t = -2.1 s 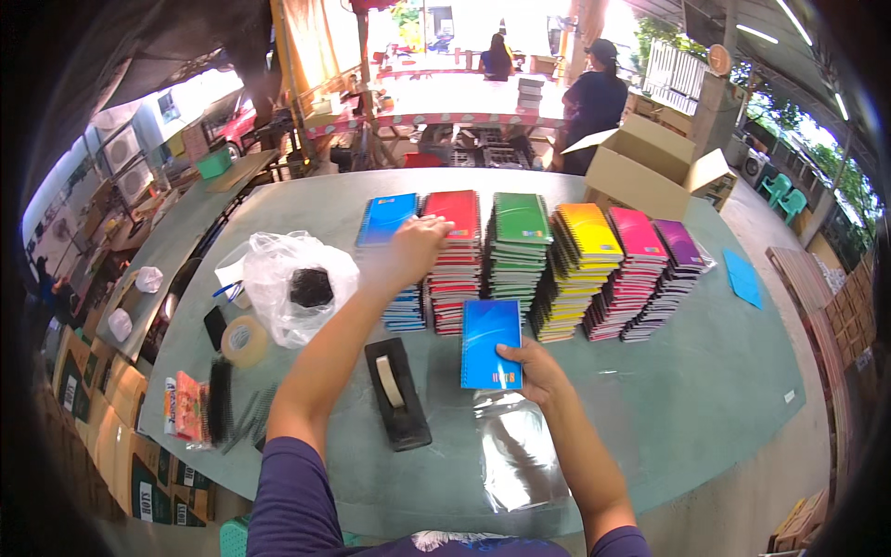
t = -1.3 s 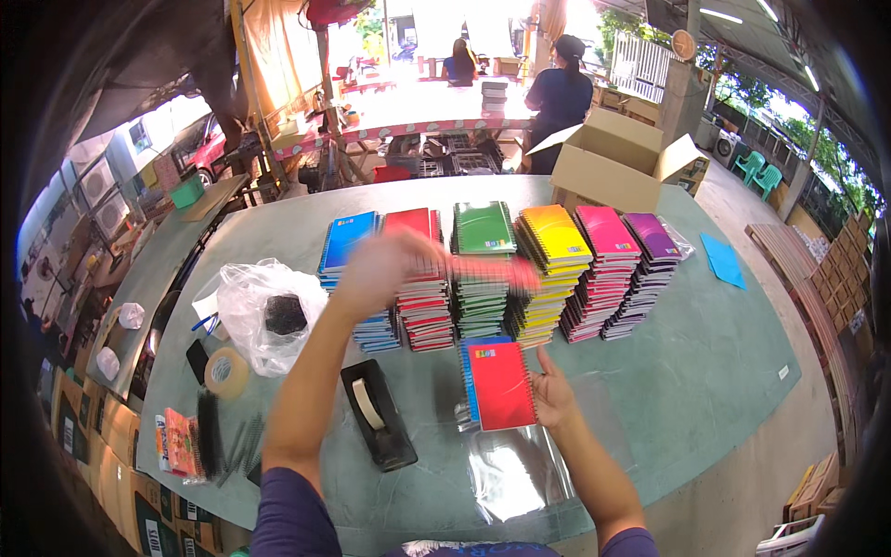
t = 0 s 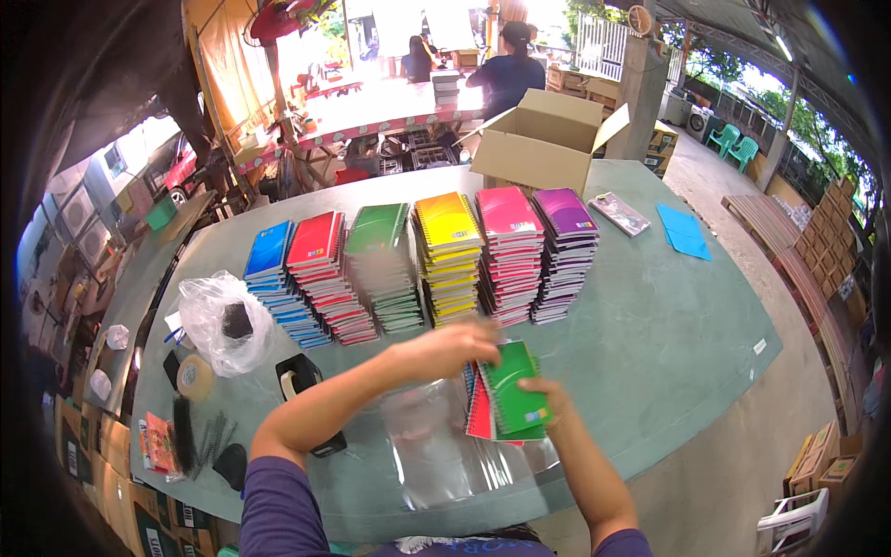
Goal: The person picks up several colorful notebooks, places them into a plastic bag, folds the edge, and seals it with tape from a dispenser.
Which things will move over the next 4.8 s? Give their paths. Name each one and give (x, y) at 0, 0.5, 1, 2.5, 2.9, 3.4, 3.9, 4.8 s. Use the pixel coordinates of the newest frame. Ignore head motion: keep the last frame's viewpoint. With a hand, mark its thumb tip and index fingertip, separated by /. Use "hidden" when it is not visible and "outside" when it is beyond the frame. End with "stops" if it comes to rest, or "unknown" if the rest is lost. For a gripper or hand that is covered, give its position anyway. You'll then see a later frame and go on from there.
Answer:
bundle of colorful spiral notebooks: (507, 394) (544, 385) (571, 370) (581, 393) (564, 434) (470, 427) (485, 435) (488, 461)
left hand: (473, 341)/(490, 338) (517, 327)/(530, 325) (548, 310)/(549, 299) (572, 237)/(582, 222) (515, 434)/(544, 425) (483, 458)/(448, 422) (491, 464)/(462, 428) (487, 486)/(462, 446)
right hand: (524, 373)/(505, 367) (577, 346)/(531, 362) (584, 335)/(560, 337) (601, 361)/(567, 372) (573, 404)/(545, 415) (470, 461)/(486, 400) (482, 469)/(495, 411) (486, 494)/(493, 436)

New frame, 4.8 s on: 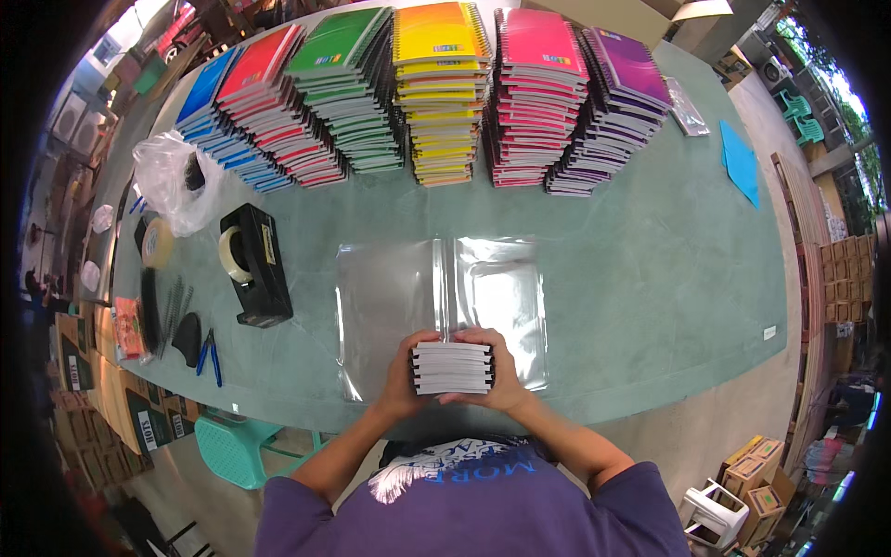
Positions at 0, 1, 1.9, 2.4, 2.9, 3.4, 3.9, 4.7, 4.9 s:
bundle of colorful spiral notebooks: (452, 368) (455, 319) (447, 315) (438, 316) (438, 316) (451, 314) (450, 326) stops
clear plastic wrapping sheet: (441, 315) (441, 315) (441, 315) (441, 315) (460, 323) (459, 315) (449, 325) (448, 315) (445, 318)
left hand: (448, 390)/(428, 336) (452, 363)/(432, 301) (444, 355)/(416, 320) (522, 376)/(511, 373) (465, 335)/(455, 317) (460, 287)/(448, 258) (474, 296)/(487, 287) (461, 265)/(477, 255) (464, 279)/(468, 272)
right hand: (441, 408)/(465, 338) (452, 340)/(471, 322) (443, 329)/(478, 347) (602, 311)/(583, 337) (486, 337)/(497, 350) (436, 347)/(448, 341) (436, 343)/(449, 340) (440, 361)/(445, 339) (438, 361)/(448, 335)

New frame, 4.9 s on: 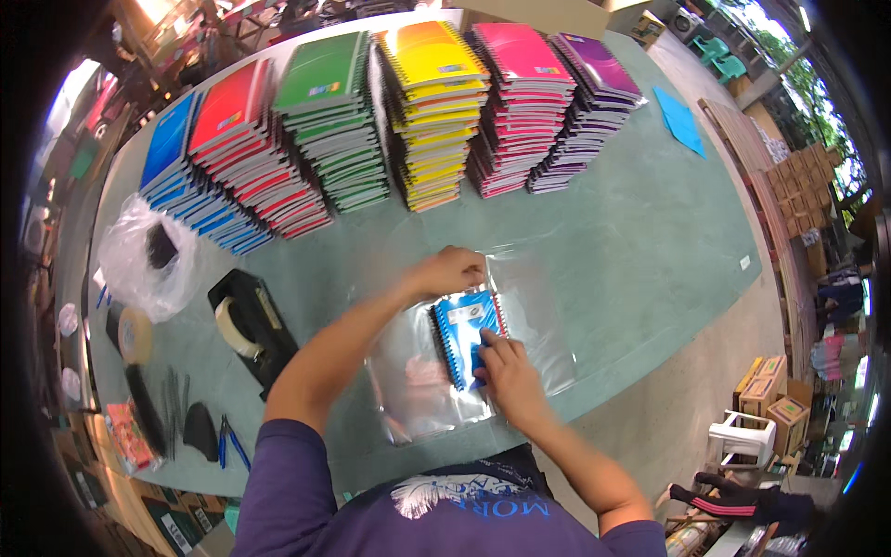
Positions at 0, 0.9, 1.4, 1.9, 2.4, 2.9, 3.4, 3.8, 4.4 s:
bundle of colorful spiral notebooks: (471, 337) (462, 329) (460, 321) (463, 326) (470, 323) (472, 320) (475, 316) (468, 326) (468, 326)
clear plastic wrapping sheet: (468, 334) (445, 337) (459, 332) (453, 324) (466, 323) (470, 318) (472, 313) (465, 324) (465, 325)
left hand: (474, 291)/(474, 284) (417, 347)/(411, 342) (495, 350)/(472, 357) (480, 350)/(473, 351) (465, 355)/(455, 354) (303, 371)/(277, 369) (252, 313)/(232, 317) (270, 354)/(285, 363) (272, 374)/(280, 373)
right hand: (477, 376)/(480, 348) (473, 360)/(465, 322) (488, 361)/(454, 315) (421, 312)/(408, 268) (507, 342)/(485, 333) (493, 342)/(480, 308) (492, 343)/(475, 297) stops

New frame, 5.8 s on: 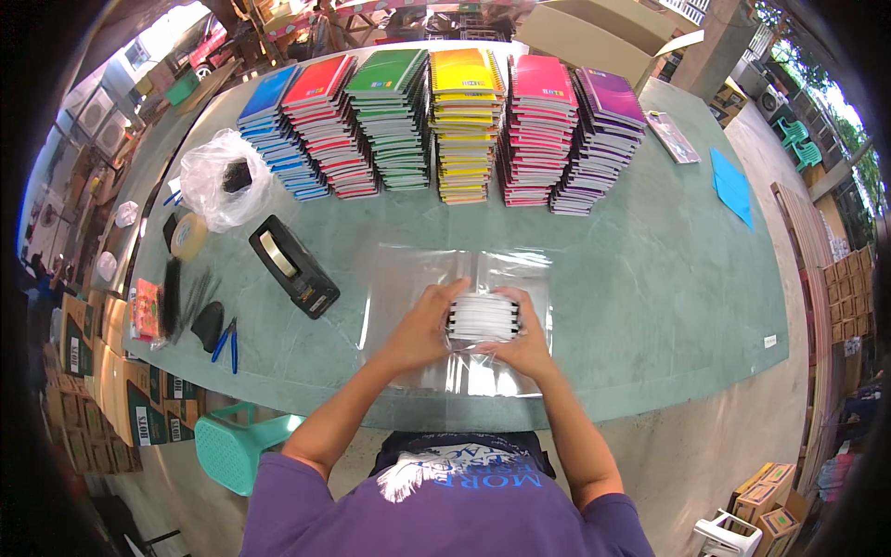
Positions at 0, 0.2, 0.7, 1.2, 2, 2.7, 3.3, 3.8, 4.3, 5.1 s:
left hand: (460, 353)/(459, 281) (462, 351)/(453, 283) (449, 388)/(473, 379) (475, 320)/(483, 315) (471, 338)/(461, 282) (467, 320)/(468, 304) (424, 343)/(417, 321) (315, 300)/(326, 308) (478, 338)/(481, 352) (289, 286)/(297, 298)
right hand: (471, 352)/(496, 293) (467, 360)/(489, 295) (491, 353)/(482, 333) (486, 356)/(473, 337) (481, 355)/(481, 340) (489, 325)/(485, 306) (485, 352)/(482, 340) (487, 341)/(488, 337) (484, 342)/(486, 313) (487, 303)/(480, 279)

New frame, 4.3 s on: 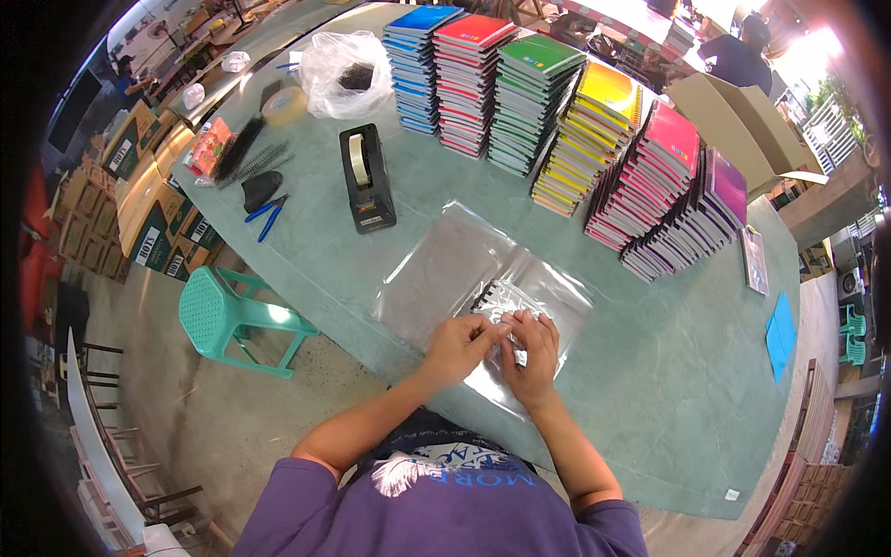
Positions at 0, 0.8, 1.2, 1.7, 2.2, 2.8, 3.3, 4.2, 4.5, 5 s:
left hand: (501, 332)/(495, 346) (357, 194)/(358, 209) (363, 228)/(352, 227) (460, 327)/(443, 300) (495, 319)/(500, 272) (505, 259)/(512, 261) (436, 385)/(463, 393) (499, 289)/(520, 272) (465, 311)/(489, 293) (503, 313)/(515, 280)
right hand: (503, 339)/(523, 313) (527, 307)/(532, 283) (524, 302)/(518, 293) (529, 302)/(523, 291) (524, 360)/(558, 311) (590, 340)/(560, 314) (509, 359)/(525, 333) (505, 352)/(504, 334) (502, 347)/(508, 334) (501, 331)/(523, 318)

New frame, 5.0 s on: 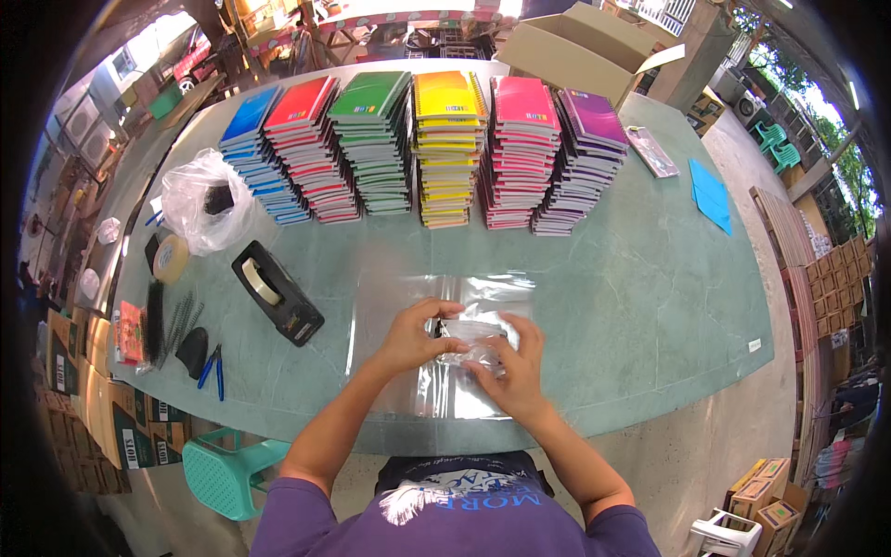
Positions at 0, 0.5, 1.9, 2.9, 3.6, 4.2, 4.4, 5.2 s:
clear plastic wrapping sheet: (471, 343) (466, 356) (470, 343) (455, 353) (455, 352) (461, 344) (465, 338) (463, 344)
left hand: (463, 345)/(455, 310) (458, 383)/(458, 358) (421, 369)/(425, 375) (454, 407)/(469, 395) (468, 407)/(484, 395) (469, 373)/(462, 385) (467, 365)/(457, 378) (284, 315)/(292, 323)
right hand: (470, 361)/(482, 340) (490, 376)/(469, 352) (471, 360)/(460, 338) (473, 360)/(460, 356) (476, 384)/(471, 381) (467, 363)/(467, 346) (467, 356)/(462, 317) (462, 363)/(463, 316)

